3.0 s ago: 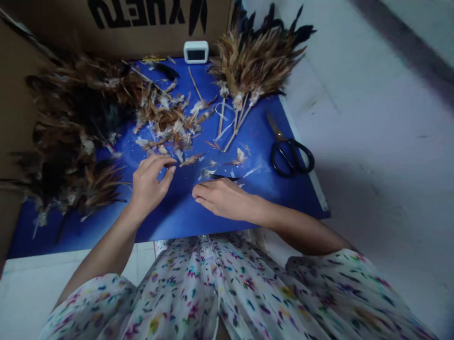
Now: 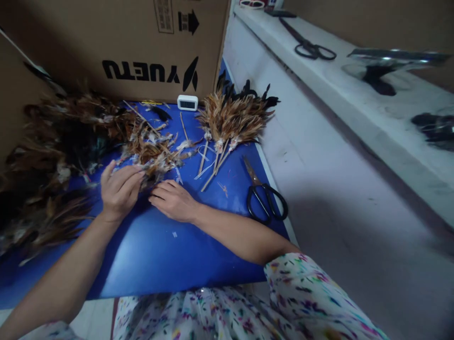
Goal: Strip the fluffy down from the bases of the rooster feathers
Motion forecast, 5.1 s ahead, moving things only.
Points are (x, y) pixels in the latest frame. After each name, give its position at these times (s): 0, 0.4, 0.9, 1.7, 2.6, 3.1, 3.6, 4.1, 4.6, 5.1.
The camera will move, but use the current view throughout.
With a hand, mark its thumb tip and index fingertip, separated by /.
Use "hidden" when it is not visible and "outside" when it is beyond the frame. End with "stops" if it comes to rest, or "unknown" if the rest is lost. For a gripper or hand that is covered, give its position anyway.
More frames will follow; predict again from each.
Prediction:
small bunch of brown feathers with pale down: (184, 145) (184, 145) (184, 145) (184, 145) (177, 143) (161, 179) (162, 179) (155, 173) stops
left hand: (140, 180)/(145, 176) (139, 185)/(150, 182) (140, 185)/(151, 179) (160, 199)/(167, 196) (156, 193)/(163, 190) (155, 190)/(158, 187) (154, 190)/(155, 193) (149, 186)/(150, 191) (152, 188)/(154, 194) (154, 189)/(152, 192)
right hand: (152, 203)/(149, 201) (159, 196)/(149, 197) (161, 191)/(151, 189) (186, 142)/(183, 142) (175, 136)/(175, 137) (161, 187)/(157, 184) (155, 180)/(156, 177) (154, 187)/(155, 184) (151, 186)/(157, 188) (172, 171)/(164, 167)

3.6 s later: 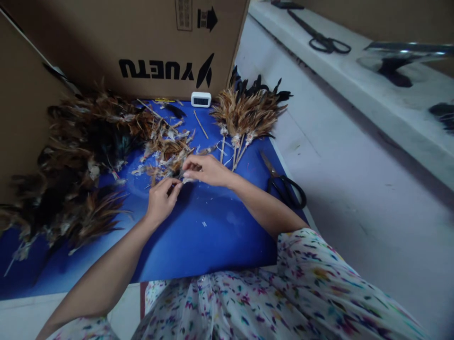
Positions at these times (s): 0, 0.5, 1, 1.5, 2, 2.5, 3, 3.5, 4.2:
small bunch of brown feathers with pale down: (187, 174) (181, 168) (183, 168) (182, 166) (182, 166) (177, 165) (171, 165) (172, 166) (175, 166)
left hand: (181, 184)/(181, 187) (179, 180)/(177, 185) (182, 182)/(180, 188) (183, 183)/(178, 186) (183, 183)/(178, 186) (178, 179)/(176, 185) (175, 179)/(172, 182) stops
right hand: (184, 174)/(184, 172) (181, 181)/(182, 178) (178, 180)/(184, 182) (195, 165)/(187, 163) (211, 151)/(210, 153) (200, 151)/(203, 151) (183, 175)/(182, 170) (183, 175)/(182, 167) (182, 185)/(180, 174)

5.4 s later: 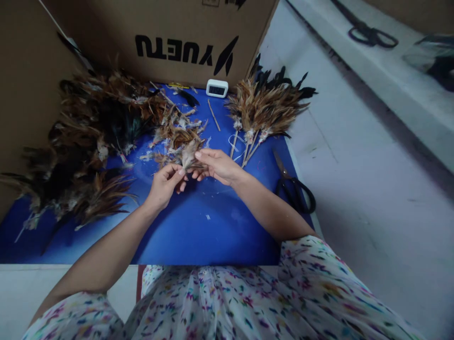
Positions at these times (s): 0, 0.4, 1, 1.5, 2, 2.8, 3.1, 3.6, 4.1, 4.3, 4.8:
left hand: (187, 170)/(184, 174) (189, 171)/(185, 176) (191, 171)/(187, 178) (180, 164)/(176, 169) (180, 165)/(176, 169) (188, 171)/(185, 174) (186, 169)/(183, 173) (186, 168)/(183, 173) (186, 169)/(183, 172) (182, 166)/(181, 171) (187, 172)/(185, 175)
right hand: (190, 156)/(192, 161) (183, 172)/(188, 169) (184, 170)/(192, 171) (201, 170)/(196, 166) (199, 164)/(201, 166) (195, 174)/(193, 163) (192, 172)/(192, 166) (199, 165)/(200, 164) (193, 166)/(195, 169) (197, 156)/(196, 159) (187, 175)/(185, 171)

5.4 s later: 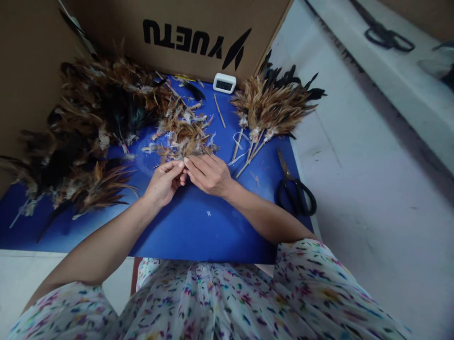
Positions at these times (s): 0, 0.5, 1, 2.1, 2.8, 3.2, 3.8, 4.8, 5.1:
small bunch of brown feathers with pale down: (189, 147) (178, 146) (181, 148) (199, 148) (199, 150) (199, 149) (194, 151) (186, 143) (181, 142)
left hand: (188, 164)/(186, 167) (186, 162)/(181, 170) (188, 162)/(183, 167) (193, 169)/(195, 174) (193, 168)/(192, 173) (193, 169)/(192, 173) (191, 166)/(187, 171) (184, 160)/(179, 163) (180, 156)/(175, 161)
right hand: (189, 173)/(184, 162) (190, 174)/(178, 160) (195, 166)/(187, 163) (192, 158)/(196, 165) (190, 160)/(194, 165) (190, 162)/(194, 166) (196, 152)/(197, 156) (214, 152)/(214, 153) (219, 156)/(219, 151)

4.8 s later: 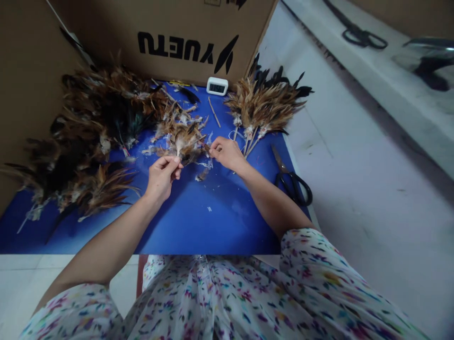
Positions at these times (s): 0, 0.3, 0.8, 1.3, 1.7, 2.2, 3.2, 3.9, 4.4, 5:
small bunch of brown feathers with pale down: (184, 143) (180, 142) (182, 142) (183, 144) (191, 146) (202, 155) (201, 156) (202, 156) (195, 154) (177, 143)
left hand: (183, 159)/(179, 163) (179, 156)/(175, 160) (180, 154)/(176, 160) (182, 156)/(178, 161) (189, 162)/(185, 164) (196, 170)/(193, 171) (196, 168)/(193, 173) (195, 171)/(195, 175) (192, 167)/(192, 172) (180, 155)/(178, 159)
right hand: (212, 151)/(211, 152) (217, 155)/(216, 150) (199, 157)/(190, 154) (202, 161)/(198, 163) (201, 171)/(204, 177) (200, 180)/(201, 185) (199, 166)/(198, 167) (197, 169)/(196, 172) (204, 160)/(201, 161) (201, 135)/(200, 136)

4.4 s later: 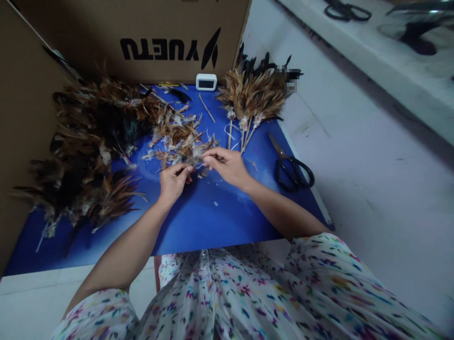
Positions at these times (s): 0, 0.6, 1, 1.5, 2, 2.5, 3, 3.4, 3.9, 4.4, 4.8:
small bunch of brown feathers with pale down: (194, 153) (175, 145) (175, 145) (181, 146) (183, 147) (185, 147) (191, 151) (192, 153) (192, 154) (192, 156) (193, 157)
left hand: (193, 166)/(194, 171) (179, 156)/(178, 161) (180, 156)/(178, 160) (185, 160)/(182, 163) (188, 162)/(185, 165) (190, 163)/(186, 166) (196, 167)/(192, 170) (199, 168)/(194, 173) stops
right hand: (203, 158)/(201, 159) (197, 134)/(196, 135) (196, 129)/(197, 131) (204, 149)/(209, 145) (199, 162)/(202, 156) (202, 156)/(201, 156) (199, 159)/(196, 156) (200, 160)/(193, 162) (198, 164)/(193, 161) stops

